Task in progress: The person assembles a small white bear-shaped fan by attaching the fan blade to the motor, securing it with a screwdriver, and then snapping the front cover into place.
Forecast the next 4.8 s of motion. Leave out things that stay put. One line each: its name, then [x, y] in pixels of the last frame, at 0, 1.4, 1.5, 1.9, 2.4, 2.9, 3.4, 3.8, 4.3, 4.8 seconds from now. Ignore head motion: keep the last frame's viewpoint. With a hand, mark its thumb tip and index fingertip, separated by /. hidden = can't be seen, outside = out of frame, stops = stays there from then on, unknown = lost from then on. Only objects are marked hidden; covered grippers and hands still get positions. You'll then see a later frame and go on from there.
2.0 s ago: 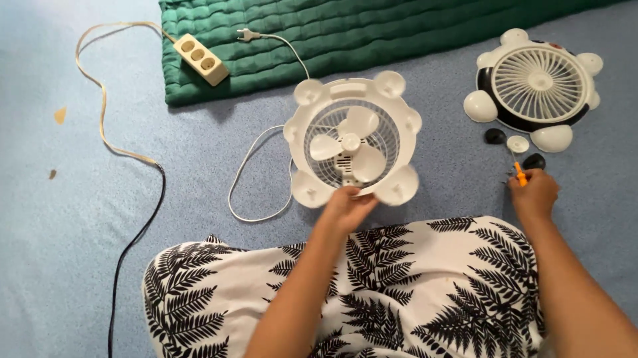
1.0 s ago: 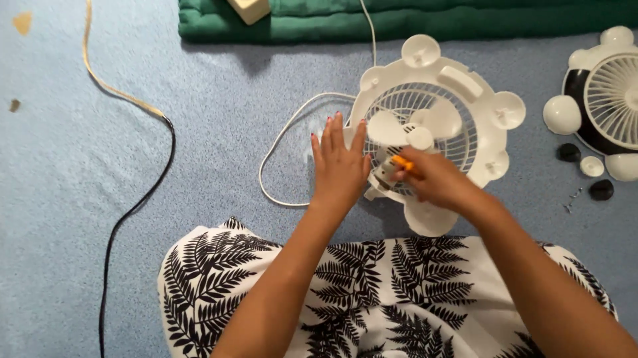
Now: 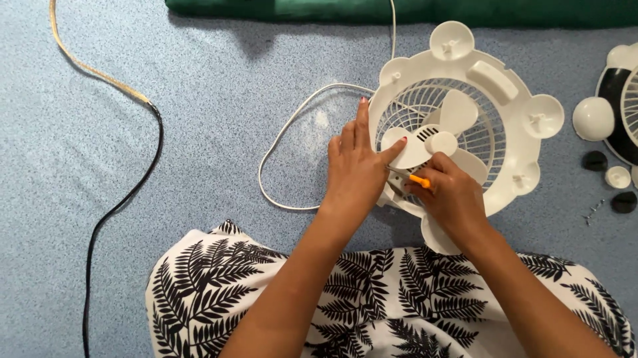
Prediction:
white bear-shaped fan body with blade: [451, 137] [454, 139] [454, 139] [454, 139] [454, 139] [456, 141] [460, 138] [461, 143] [462, 126] [462, 126]
orange-handled screwdriver: [415, 179] [405, 195] [405, 195] [406, 195] [470, 168] [434, 191] [430, 186] [436, 182] [445, 176] [454, 170]
left hand: [380, 159]/[404, 144] [365, 141]/[373, 109] [364, 139]/[372, 108] [364, 138]/[371, 109] [370, 136]/[373, 104] [400, 162]/[421, 151] [399, 164]/[422, 150] [391, 155]/[418, 124] [451, 187]/[448, 172] [449, 174]/[451, 160]
right hand: [407, 189]/[414, 179] [421, 194]/[416, 188] [420, 196]/[414, 187] [423, 194]/[417, 189] [459, 200]/[463, 175] [445, 205]/[441, 191] [443, 197]/[434, 186] [445, 201]/[423, 186] [456, 124]/[486, 123] [472, 181]/[460, 166]

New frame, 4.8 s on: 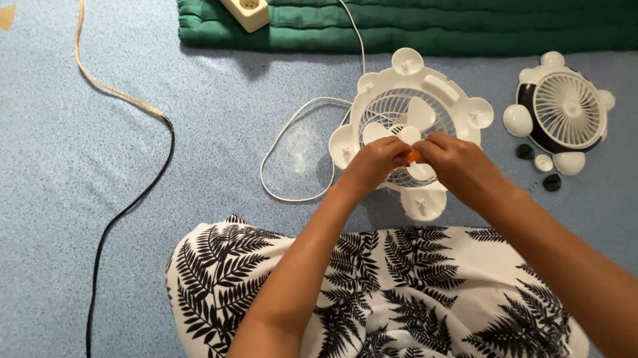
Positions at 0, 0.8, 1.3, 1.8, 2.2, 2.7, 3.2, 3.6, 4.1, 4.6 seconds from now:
orange-handled screwdriver: [412, 156] [405, 162] [405, 161] [402, 168] [407, 166] [411, 160] [394, 170] [393, 171] [401, 171] [398, 175]
left hand: [408, 162]/[408, 151] [406, 164]/[406, 162] [404, 161]/[400, 155] [410, 180]/[405, 161] [404, 165]/[409, 159] [411, 167]/[395, 164] [390, 153]/[399, 150] [359, 123]/[334, 106] [362, 126]/[354, 119] [360, 126]/[355, 120]
right hand: [426, 160]/[417, 149] [420, 165]/[426, 158] [411, 164]/[427, 157] [419, 174]/[431, 176] [418, 170]/[427, 160] [406, 165]/[425, 159] [416, 165]/[423, 166] [411, 172]/[415, 168] [401, 177]/[416, 174] [416, 176]/[418, 175]

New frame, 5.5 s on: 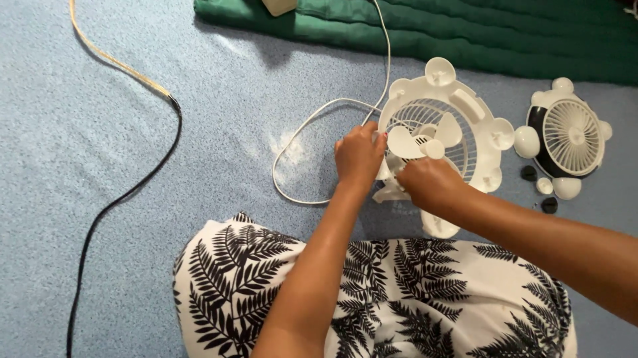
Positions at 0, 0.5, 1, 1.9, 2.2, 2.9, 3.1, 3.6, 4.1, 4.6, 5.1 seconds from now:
white bear-shaped fan body with blade: [439, 146] [439, 146] [450, 125] [455, 126] [460, 138] [463, 142] [466, 142] [460, 141] [437, 128] [429, 128] [435, 129]
orange-handled screwdriver: [419, 184] [422, 184] [440, 174] [411, 172] [419, 178] [413, 176] [415, 177] [459, 165] [456, 165] [468, 141] [442, 174]
left hand: [383, 133]/[378, 128] [386, 136]/[379, 134] [376, 133]/[380, 128] [396, 138]/[398, 129] [415, 150]/[417, 133] [415, 149]/[412, 138] [416, 148]/[415, 137] [409, 143]/[412, 129] [379, 126]/[379, 125] [374, 131]/[374, 130] [380, 131]/[378, 129]
right hand: [414, 188]/[414, 186] [430, 189]/[417, 180] [439, 177]/[438, 169] [424, 182]/[424, 178] [425, 184]/[426, 182] [422, 194]/[422, 184] [416, 180]/[413, 189] [449, 173]/[470, 160] [454, 188]/[442, 177] [460, 167]/[472, 124] [442, 184]/[451, 171]

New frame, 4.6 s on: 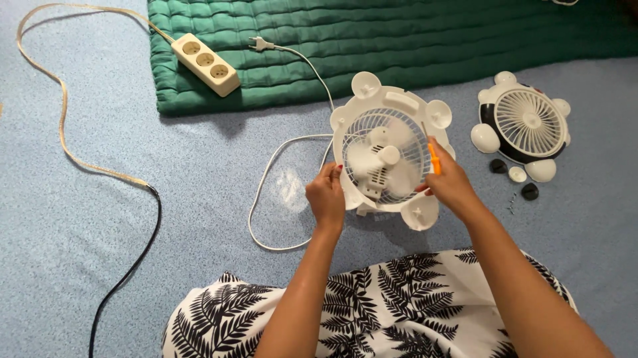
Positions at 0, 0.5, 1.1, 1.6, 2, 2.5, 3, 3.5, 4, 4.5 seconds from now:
white bear-shaped fan body with blade: [390, 152] [393, 153] [395, 153] [397, 153] [399, 156] [404, 157] [413, 159] [413, 163] [424, 165] [430, 167]
orange-handled screwdriver: [433, 154] [416, 191] [395, 195] [394, 194] [386, 194] [383, 197] [390, 200] [394, 200] [392, 201] [397, 203]
left hand: [339, 167]/[341, 166] [344, 166]/[343, 164] [346, 168]/[346, 164] [347, 168]/[347, 163] [350, 169]/[350, 165] [358, 172]/[356, 163] [372, 178]/[369, 168] [373, 181]/[371, 167] [379, 180]/[375, 167] [383, 180]/[381, 167]
right hand: [432, 181]/[433, 137] [417, 201]/[425, 186] [405, 204]/[400, 194] [403, 200]/[398, 196] [400, 198]/[394, 195] [403, 205]/[395, 198] [407, 208]/[400, 201] [399, 208]/[402, 206] [410, 212]/[408, 202] [397, 207]/[397, 211]

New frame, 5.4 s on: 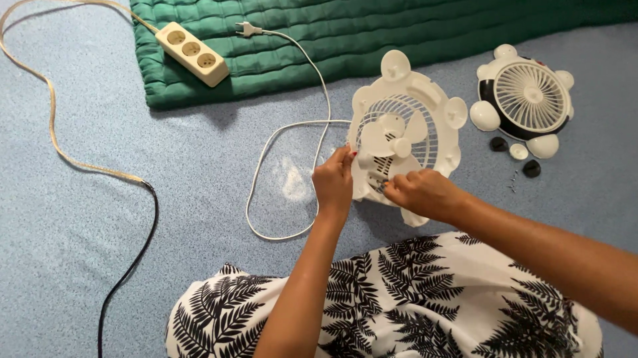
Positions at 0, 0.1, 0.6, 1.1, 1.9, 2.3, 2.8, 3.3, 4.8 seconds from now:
white bear-shaped fan body with blade: [402, 140] [401, 139] [403, 138] [415, 139] [415, 139] [419, 141] [407, 134] [408, 134] [375, 176]
orange-handled screwdriver: [386, 184] [387, 185] [393, 189] [396, 182] [390, 185] [391, 184] [396, 184] [390, 175] [443, 152]
left hand: [352, 152]/[351, 147] [352, 152]/[351, 148] [357, 157]/[354, 146] [373, 159]/[367, 145] [375, 161]/[369, 147] [376, 161]/[375, 153] [361, 154]/[360, 141] [361, 155]/[359, 142] [309, 149]/[314, 144]
right hand: [403, 190]/[397, 188] [404, 193]/[399, 189] [405, 196]/[404, 187] [417, 191]/[416, 187] [403, 207]/[406, 200] [392, 191]/[393, 203] [412, 194]/[411, 190] [417, 187]/[387, 175] [455, 165]/[450, 153]

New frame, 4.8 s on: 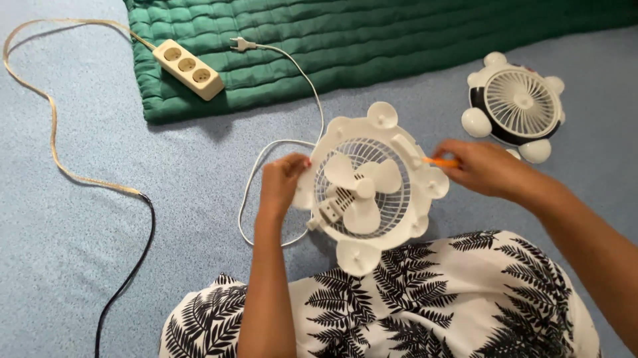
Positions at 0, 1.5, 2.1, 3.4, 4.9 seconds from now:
white bear-shaped fan body with blade: [367, 186] [355, 185] [355, 187] [355, 185] [331, 178]
orange-handled screwdriver: [433, 161] [387, 162] [372, 174] [402, 150] [502, 143]
left hand: [300, 162]/[305, 157] [358, 204]/[346, 170] [358, 205]/[348, 171] [366, 197]/[340, 157] [443, 145]/[429, 119]
right hand: [445, 174]/[440, 161] [394, 159]/[389, 161] [392, 174]/[393, 170] [398, 162]/[405, 162] [487, 143]/[486, 138]

